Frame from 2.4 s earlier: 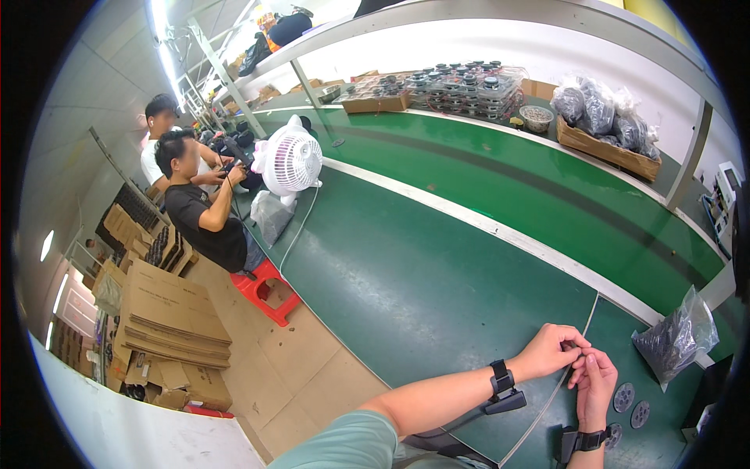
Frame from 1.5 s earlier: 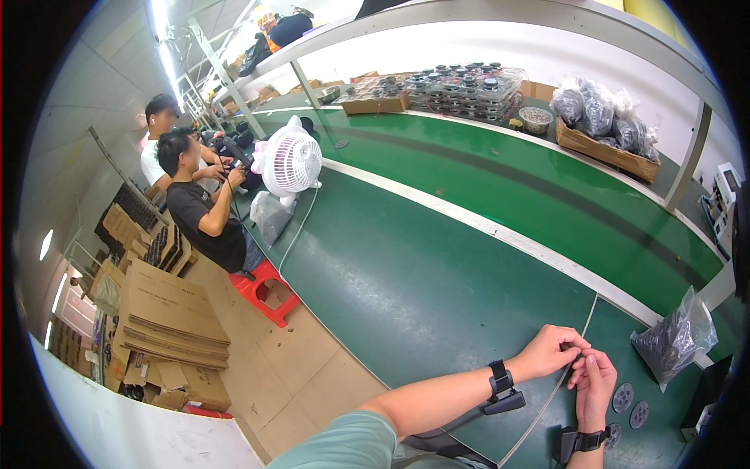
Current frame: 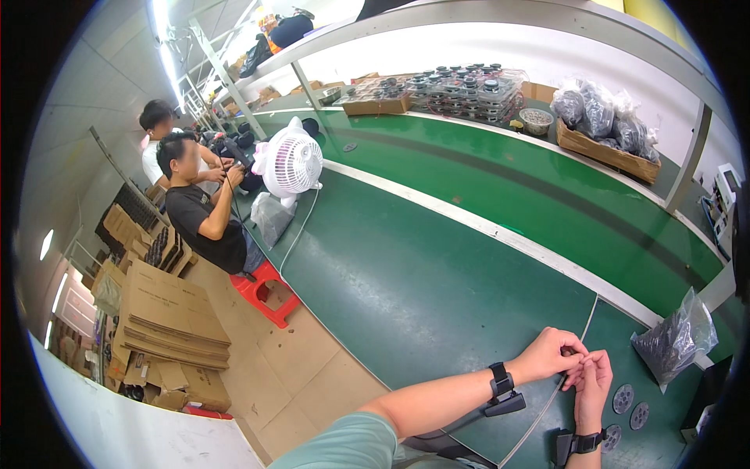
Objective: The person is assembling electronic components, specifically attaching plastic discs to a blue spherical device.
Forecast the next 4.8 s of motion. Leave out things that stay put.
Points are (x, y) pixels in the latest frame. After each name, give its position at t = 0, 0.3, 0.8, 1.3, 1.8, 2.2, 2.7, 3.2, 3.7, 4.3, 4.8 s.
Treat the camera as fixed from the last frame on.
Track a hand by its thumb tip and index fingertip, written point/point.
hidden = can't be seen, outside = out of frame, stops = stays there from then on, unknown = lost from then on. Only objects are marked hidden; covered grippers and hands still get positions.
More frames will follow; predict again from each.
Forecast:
left hand: (580, 357)/(584, 355) (579, 358)/(580, 357) (581, 355)/(582, 355) (578, 358)/(581, 355) (578, 361)/(586, 354) (577, 360)/(584, 354) (578, 358)/(586, 353) (576, 357)/(587, 353) (578, 340)/(581, 352) (434, 176)/(435, 183) (369, 157)/(362, 152)
right hand: (590, 357)/(586, 360) (589, 357)/(585, 362) (588, 357)/(584, 362) (588, 358)/(582, 361) (591, 356)/(583, 358) (590, 357)/(582, 358) (591, 356)/(583, 358) (591, 358)/(584, 361) (588, 359)/(582, 363) (583, 363)/(578, 367) (589, 373)/(585, 376)

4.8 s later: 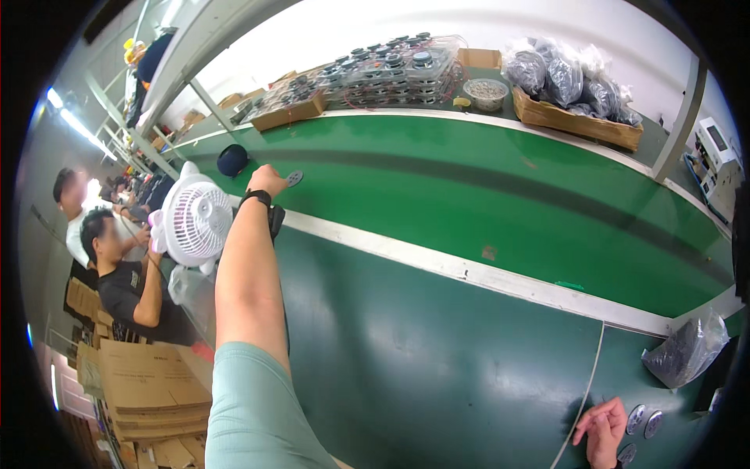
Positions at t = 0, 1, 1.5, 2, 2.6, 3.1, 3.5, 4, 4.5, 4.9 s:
dark round plastic disc: (294, 178) (300, 165) outside (604, 442) (598, 455) stops
left hand: (286, 185)/(277, 179) (304, 174)/(293, 155) outside/(591, 445) (600, 453)/(629, 411) (597, 370)/(605, 374) (615, 411)/(615, 410) (606, 407)/(618, 400) (606, 412)/(619, 406) stops
right hand: (599, 413)/(594, 414) (590, 422)/(588, 424) (646, 420)/(638, 421) unknown

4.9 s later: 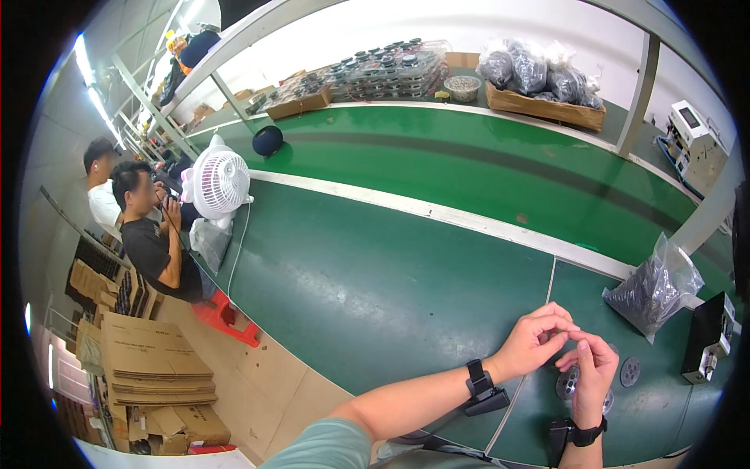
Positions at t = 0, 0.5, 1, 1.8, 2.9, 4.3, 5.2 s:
left hand: (566, 335)/(575, 332) (567, 330)/(575, 328) (561, 340)/(567, 333) (550, 329)/(561, 309) (551, 325)/(559, 303) (570, 349)/(577, 330) (571, 351)/(576, 333)
right hand: (583, 339)/(573, 334) (587, 339)/(578, 334) (578, 345)/(573, 340) (591, 345)/(579, 343) (600, 333)/(589, 347) (592, 337)/(583, 350) (594, 335)/(585, 351)

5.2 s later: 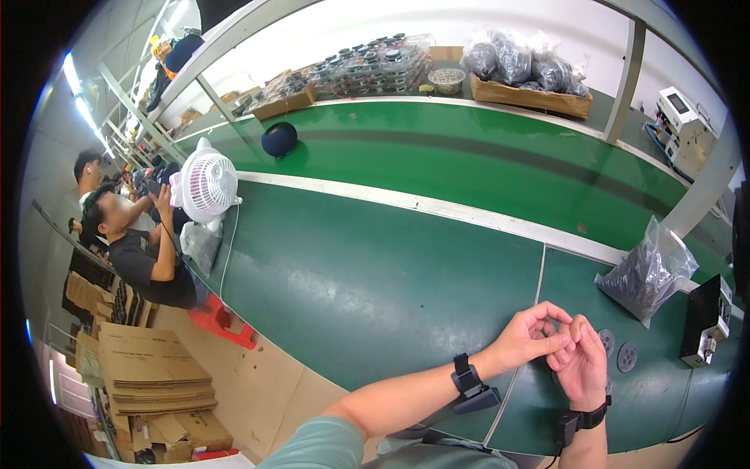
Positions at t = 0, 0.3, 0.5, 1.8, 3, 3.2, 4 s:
left hand: (565, 338)/(569, 320) (565, 339)/(569, 322) (565, 339)/(569, 322) (570, 320)/(570, 313) (543, 316)/(546, 309) (545, 316)/(546, 310) (526, 290)/(529, 288)

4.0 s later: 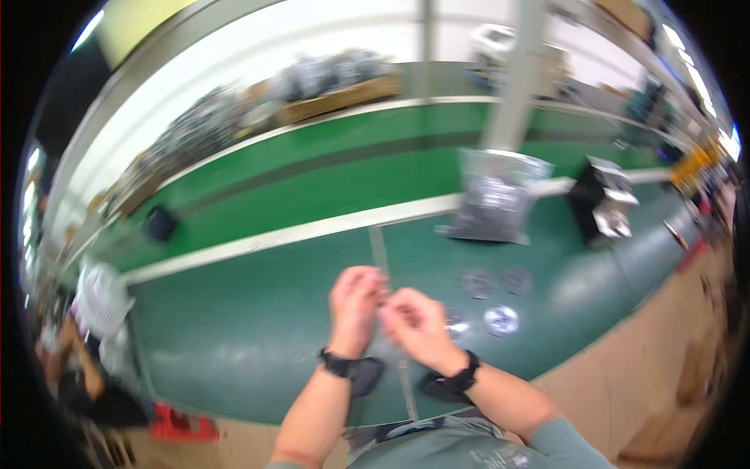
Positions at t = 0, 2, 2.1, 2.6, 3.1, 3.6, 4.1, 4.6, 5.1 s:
dark round plastic disc: (455, 322) (455, 322) (455, 322) (455, 322) (455, 322) (455, 322) (455, 322) (452, 302) (432, 354)
blue spherical speaker with LED lights: (161, 223) (171, 205) (171, 204) (217, 257) (403, 393) (377, 395) (378, 394) (393, 419) (421, 435)
left hand: (370, 275)/(374, 272) (142, 201)/(173, 198) (143, 199)/(174, 196) (168, 256)/(236, 249) (372, 435)/(354, 361) (401, 452)/(337, 361) (389, 455)/(345, 352) (365, 463)/(371, 354) outside/(411, 361)
right hand: (382, 311)/(385, 314) (390, 344)/(397, 343) (390, 343)/(397, 343) (360, 351)/(379, 295) (417, 438)/(418, 349) (479, 344)/(482, 296) (455, 298)/(452, 296) (474, 305)/(473, 291) (456, 371)/(447, 363)

